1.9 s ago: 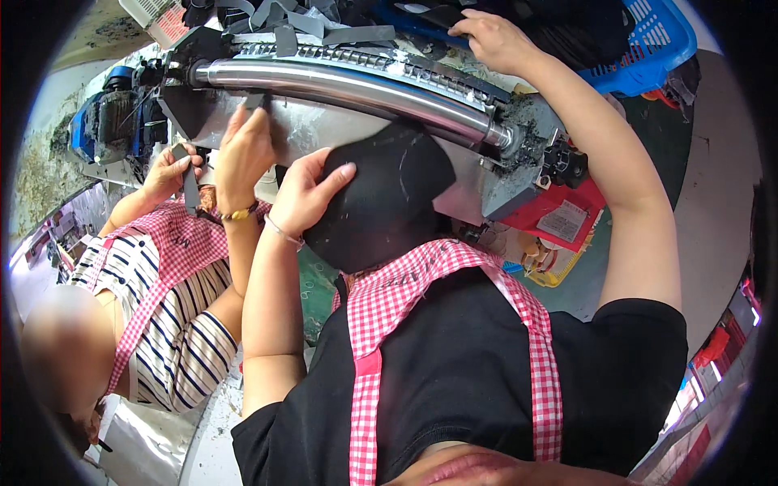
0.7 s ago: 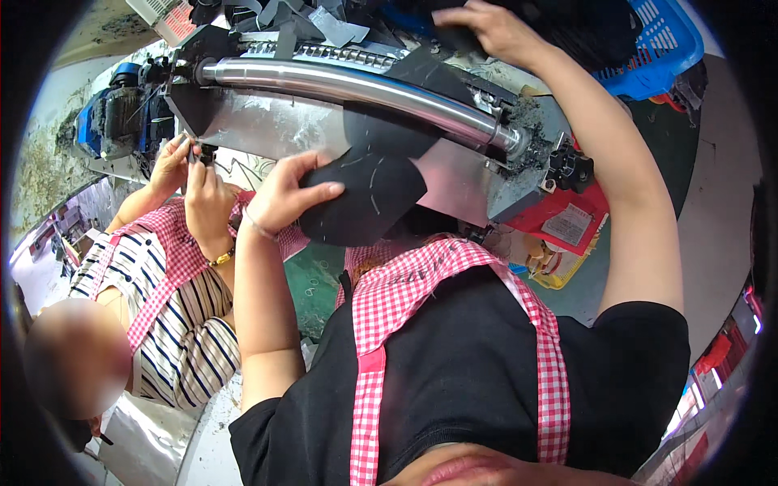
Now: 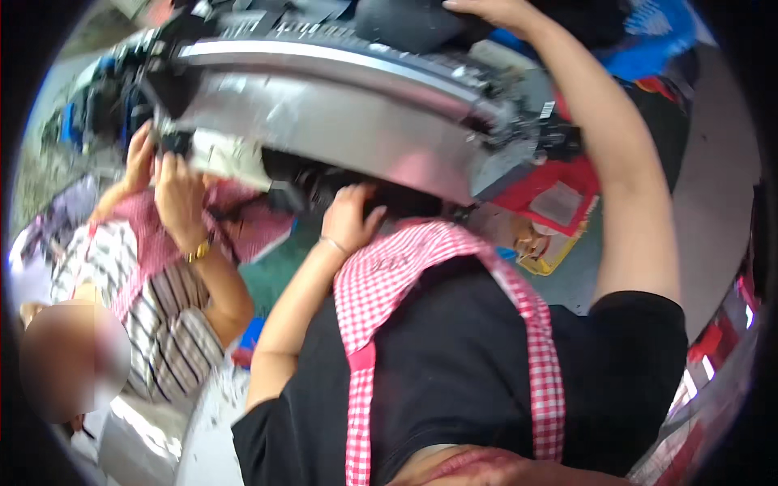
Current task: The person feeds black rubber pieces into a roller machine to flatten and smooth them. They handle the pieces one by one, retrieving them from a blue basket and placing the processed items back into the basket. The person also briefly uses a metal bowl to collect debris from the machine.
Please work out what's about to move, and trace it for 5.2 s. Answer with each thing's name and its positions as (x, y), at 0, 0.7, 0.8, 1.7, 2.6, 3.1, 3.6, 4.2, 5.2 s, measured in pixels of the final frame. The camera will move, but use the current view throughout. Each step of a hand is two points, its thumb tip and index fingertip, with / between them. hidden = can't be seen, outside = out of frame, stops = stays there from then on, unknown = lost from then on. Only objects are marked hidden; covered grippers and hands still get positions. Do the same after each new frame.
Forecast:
stack of large black rubber pieces: (401, 200) (419, 203) (423, 210) (360, 226) (357, 209) (356, 216) (353, 196) (351, 176) (351, 172)
left hand: (380, 212)/(370, 189) (394, 206)/(402, 181) (395, 219)/(405, 197) (331, 213)/(336, 200) (327, 210)/(330, 180) (335, 181)/(336, 158) (332, 155)/(327, 153) (320, 162)/(319, 155) (325, 146)/(325, 153)
right hand: (449, 3)/outside (663, 48)/(678, 49) (698, 96)/(713, 92) (473, 67)/(453, 15) (412, 32)/(407, 17) (409, 44)/(418, 38) (442, 17)/(441, 12) (419, 31)/(419, 28) outside

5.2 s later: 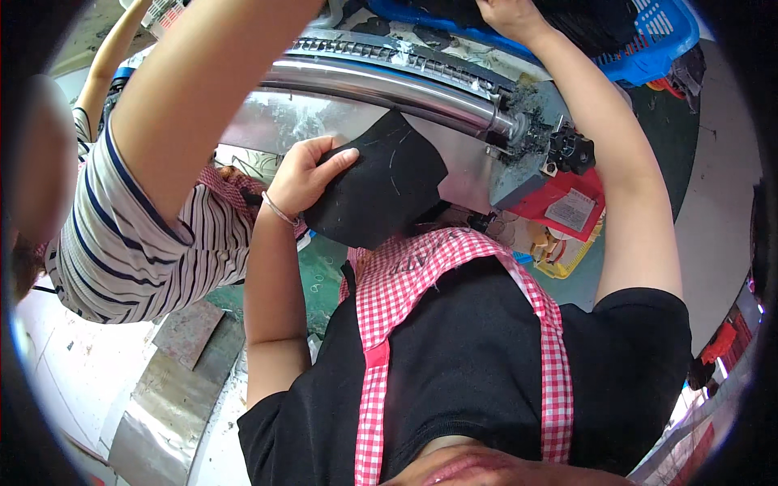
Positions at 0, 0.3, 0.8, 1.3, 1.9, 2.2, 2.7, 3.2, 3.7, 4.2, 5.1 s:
stack of large black rubber pieces: (377, 180) (372, 185) (380, 167) (411, 37) (425, 13) hidden hidden hidden hidden hidden hidden
large black rubber piece: hidden hidden hidden (426, 205) (426, 209) (425, 225) (381, 166) (392, 146) outside hidden hidden
left hand: (351, 155)/(351, 162) (353, 162)/(356, 164) (353, 164)/(355, 160) (411, 217)/(403, 187) (402, 211)/(407, 192) (391, 229)/(397, 213) (361, 151)/(363, 150) (378, 125)/(374, 132) (356, 216)/(355, 203) (538, 175)/(537, 77) (457, 185)/(458, 179)
right hand: outside (463, 18)/(446, 8) outside (470, 11)/outside outside (633, 19)/(657, 30) (427, 30)/(421, 24) outside outside (558, 223)/(585, 169) (473, 212)/(477, 209)

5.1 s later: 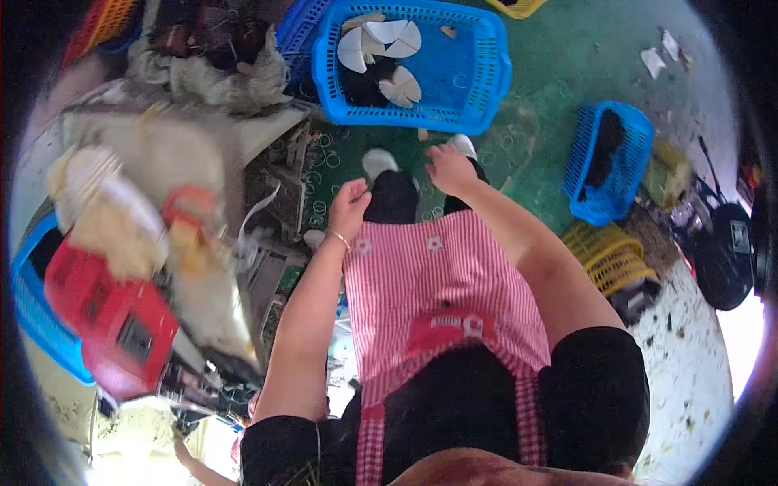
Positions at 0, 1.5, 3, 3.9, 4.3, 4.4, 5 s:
stack of small black rubber pieces: (362, 85) (367, 83) (381, 84) outside (292, 437) (291, 439) (293, 457)
left hand: (367, 194)/(362, 183) (382, 108)/(361, 87) (356, 81)/(374, 76) outside/(312, 474) (300, 407)/(274, 396) (298, 410)/(278, 396) (314, 426)/(283, 400)
right hand: (428, 166)/(429, 153) (378, 92)/(365, 70) (371, 83)/(369, 73) outside (319, 422)/(281, 443) (325, 423)/(282, 443) (303, 450)/(271, 444)

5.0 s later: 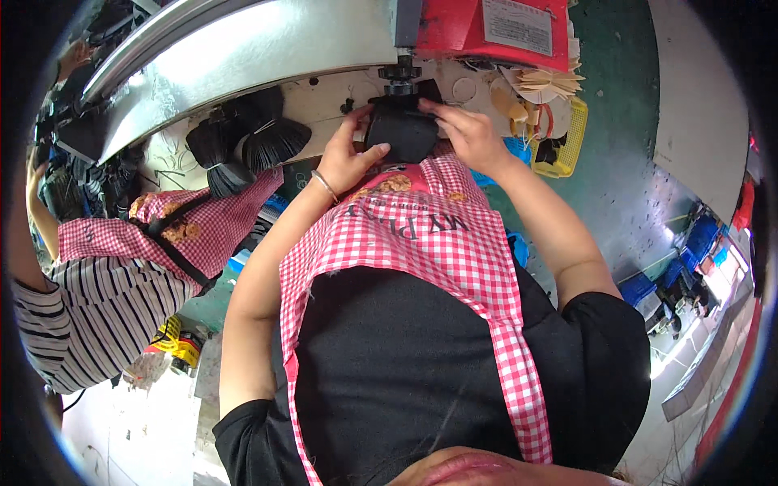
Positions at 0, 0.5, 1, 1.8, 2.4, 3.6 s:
stack of small black rubber pieces: (401, 131) (403, 131) (402, 145) (330, 107) (300, 113) (304, 104)
left hand: (385, 144)/(371, 108) (383, 144)/(373, 114) (385, 168)/(378, 110) (302, 102)/(314, 66) (255, 137)/(296, 72) (279, 142)/(293, 65)
right hand: (438, 130)/(425, 102) (424, 144)/(424, 101) (414, 163)/(411, 128) (375, 112)/(346, 10) (341, 98)/(308, 68) (314, 2)/outside

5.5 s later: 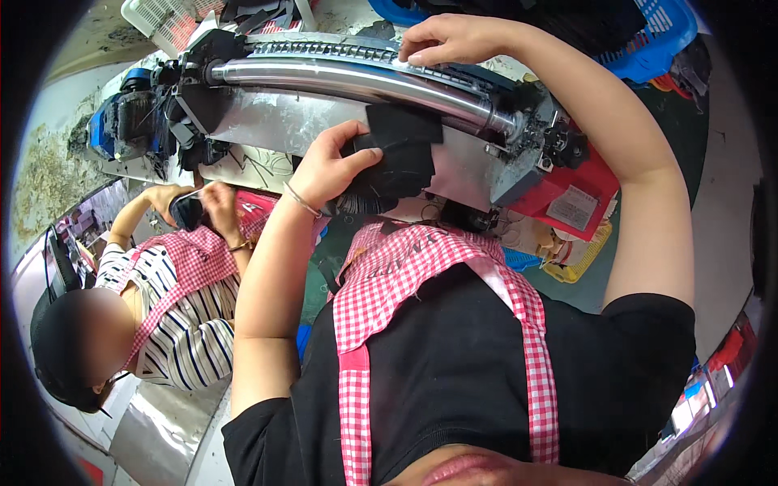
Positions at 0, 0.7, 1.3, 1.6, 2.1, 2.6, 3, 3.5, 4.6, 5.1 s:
stack of small black rubber pieces: (387, 168) (388, 151) (389, 157) (393, 158) (393, 164) (397, 165) (400, 161) (393, 159) (395, 158) (389, 160)
left hand: (380, 153)/(378, 144) (384, 135)/(378, 132) (386, 134)/(377, 138) (393, 134)/(384, 139) (390, 132)/(377, 134) (397, 137)/(380, 136) (397, 136)/(381, 133) (394, 134)/(388, 131) (385, 144)/(380, 145) (375, 146)/(381, 141)
right hand: (413, 63)/(407, 58) (426, 34)/(430, 42) (425, 30)/(420, 39) (427, 36)/(423, 43) (423, 26)/(431, 41) (423, 26)/(433, 41) (426, 27)/(435, 41) (422, 25)/(431, 40) (427, 21)/(425, 41) (430, 34)/(427, 41)

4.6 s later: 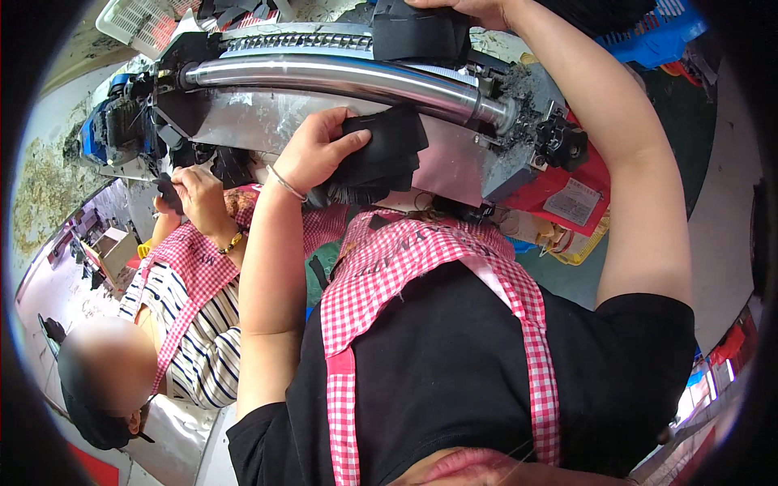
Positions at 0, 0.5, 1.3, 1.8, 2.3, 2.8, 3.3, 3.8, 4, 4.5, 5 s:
stack of small black rubber pieces: (379, 152) (371, 157) (369, 160) (440, 216) (466, 204) (464, 218) (487, 213) (479, 210) (473, 196) (444, 150) (442, 147)
stack of small black rubber pieces: (419, 33) (419, 31) (426, 16) (482, 168) (518, 171) (510, 160) (548, 157) (565, 143) (582, 128) (604, 90) hidden
left hand: (367, 138)/(363, 139) (354, 145)/(362, 137) (346, 149)/(357, 133) (423, 158)/(449, 156) (443, 190)/(462, 185) (461, 213)/(475, 183) (482, 194)/(485, 194) (475, 194)/(478, 192) (456, 184)/(460, 181) (413, 148)/(426, 147) (422, 146)/(430, 138)
right hand: outside/(405, 20) (407, 14)/(408, 19) outside (474, 146)/(464, 112) (515, 178)/(500, 153) (516, 195)/(522, 124) (539, 197)/(550, 128) (565, 175)/(570, 116) (593, 152)/(600, 98) (607, 95)/(620, 77) (538, 119)/(533, 84)

